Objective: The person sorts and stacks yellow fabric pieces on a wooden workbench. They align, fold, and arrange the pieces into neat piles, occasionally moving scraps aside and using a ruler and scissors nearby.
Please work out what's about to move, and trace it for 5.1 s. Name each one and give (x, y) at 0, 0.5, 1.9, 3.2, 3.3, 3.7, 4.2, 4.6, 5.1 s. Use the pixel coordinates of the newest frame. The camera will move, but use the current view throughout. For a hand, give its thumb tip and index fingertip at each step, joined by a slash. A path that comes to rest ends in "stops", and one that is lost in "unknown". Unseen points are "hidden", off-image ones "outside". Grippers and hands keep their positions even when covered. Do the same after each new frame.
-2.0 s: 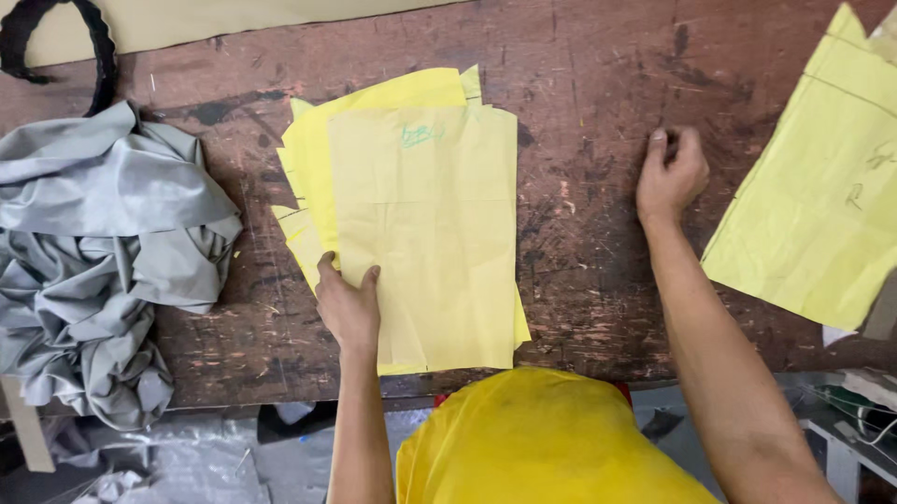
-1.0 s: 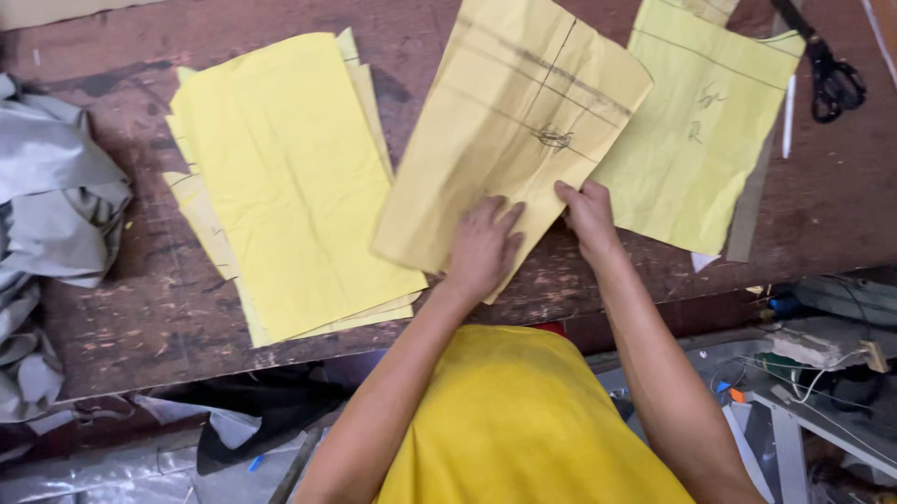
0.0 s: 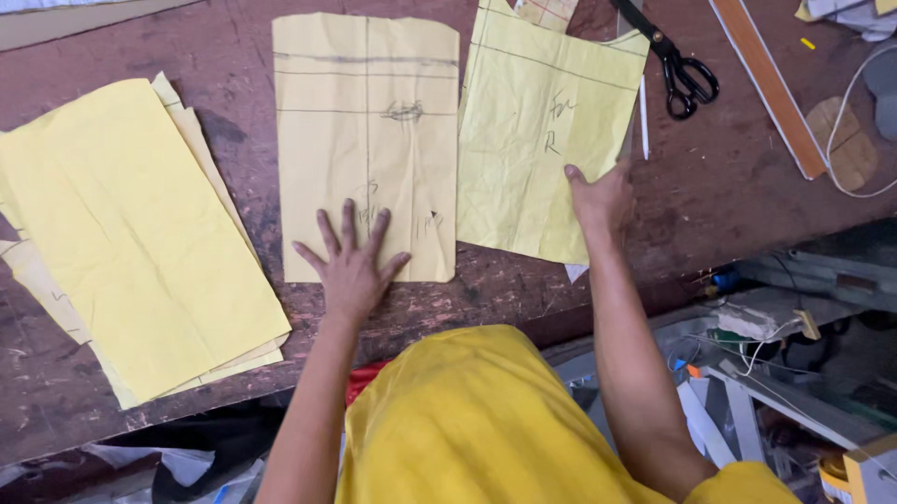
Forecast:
tan paper pattern with rounded top: (367, 148) (367, 148) (367, 148) (367, 148) (367, 148) (367, 148) (367, 148) (336, 91) (403, 54)
yellow paper pattern with pointed corners and oval drawing: (544, 137) (556, 123) (403, 180) (463, 193) (464, 192) (418, 198) (388, 180) (395, 196) (402, 166)
left hand: (408, 262)/(385, 219) (416, 271)/(386, 224) (341, 219)/(287, 187) (435, 234)/(427, 212) (402, 234)/(375, 209) (359, 211)/(318, 182) (350, 246)/(302, 219) (363, 280)/(316, 250) (362, 249)/(331, 217)
right hand: (571, 175)/(617, 168) (628, 136)/(632, 137) (475, 190)/(487, 188) (518, 157)/(513, 153) (517, 160)/(511, 156) (480, 167)/(471, 169) (475, 177)/(489, 157) (465, 239)/(475, 189) (457, 233)/(465, 178)

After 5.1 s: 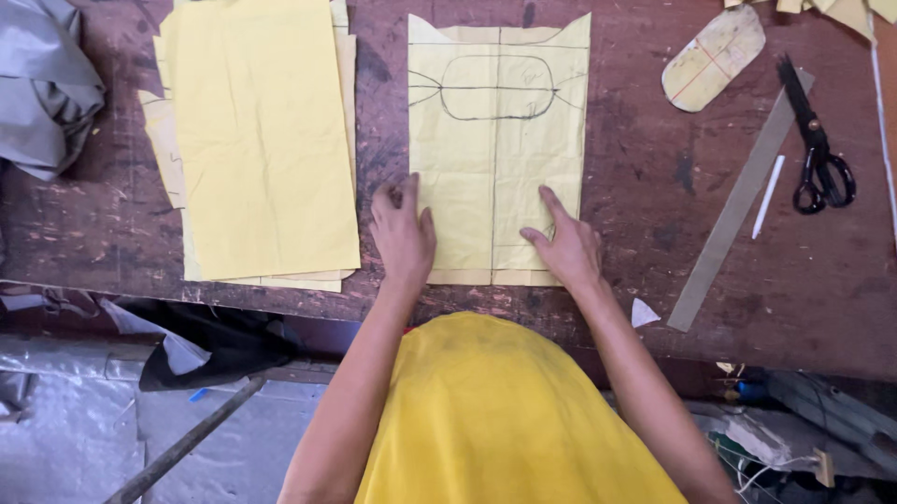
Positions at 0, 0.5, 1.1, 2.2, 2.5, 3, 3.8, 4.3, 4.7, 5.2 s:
yellow paper pattern with pointed corners and oval drawing: (496, 157) (485, 159) (502, 134) (483, 159) (483, 159) (483, 159) (482, 184) (417, 122) (510, 183) (499, 180)
left hand: (433, 221)/(418, 181) (500, 271)/(492, 213) (444, 197)/(454, 193) (486, 244)/(471, 186) (486, 242)/(470, 183) (486, 238)/(471, 179) (416, 212)/(392, 196) (399, 160)/(401, 158) (569, 239)/(565, 209) (506, 234)/(486, 188)
right hand: (526, 234)/(550, 186) (555, 228)/(586, 194) (603, 238)/(592, 237) (508, 173)/(502, 166) (508, 171)/(501, 165) (514, 155)/(507, 151) (612, 232)/(615, 227) (606, 232)/(610, 228) (583, 218)/(575, 211) (561, 217)/(583, 196)

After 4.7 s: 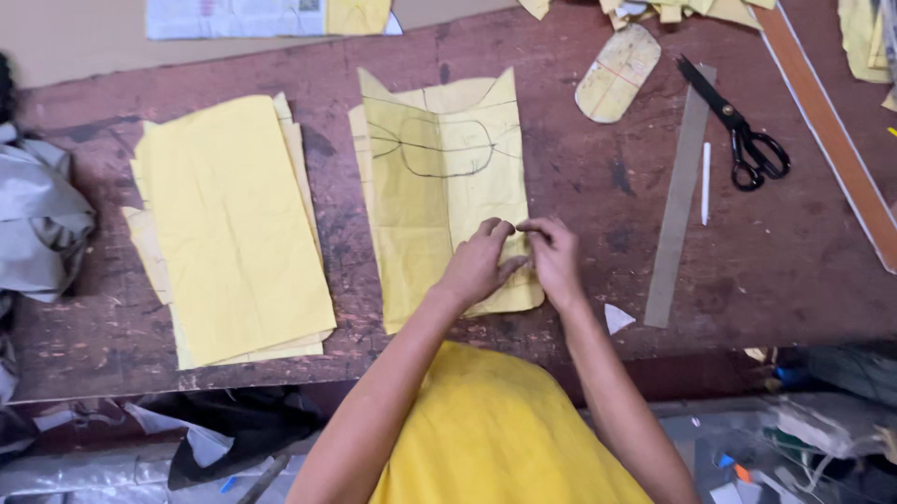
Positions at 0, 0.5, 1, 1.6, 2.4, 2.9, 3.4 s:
tan paper pattern with rounded top: (442, 98) (442, 98) (442, 98) (442, 98) (366, 109) (313, 25) (283, 16)
yellow paper pattern with pointed corners and oval drawing: (448, 210) (440, 209) (442, 216) (434, 219) (365, 123) (311, 14) outside
left hand: (514, 254)/(506, 227) (461, 258)/(434, 217) (404, 222)/(368, 211) (398, 226)/(344, 199) (319, 141)/(296, 123) (352, 87)/(349, 91) (284, 269)/(257, 265)
right hand: (532, 231)/(523, 226) (511, 234)/(529, 210) (516, 225)/(530, 206) (542, 211)/(550, 198) (538, 210)/(545, 201) (540, 210)/(546, 200) (552, 203)/(556, 195)

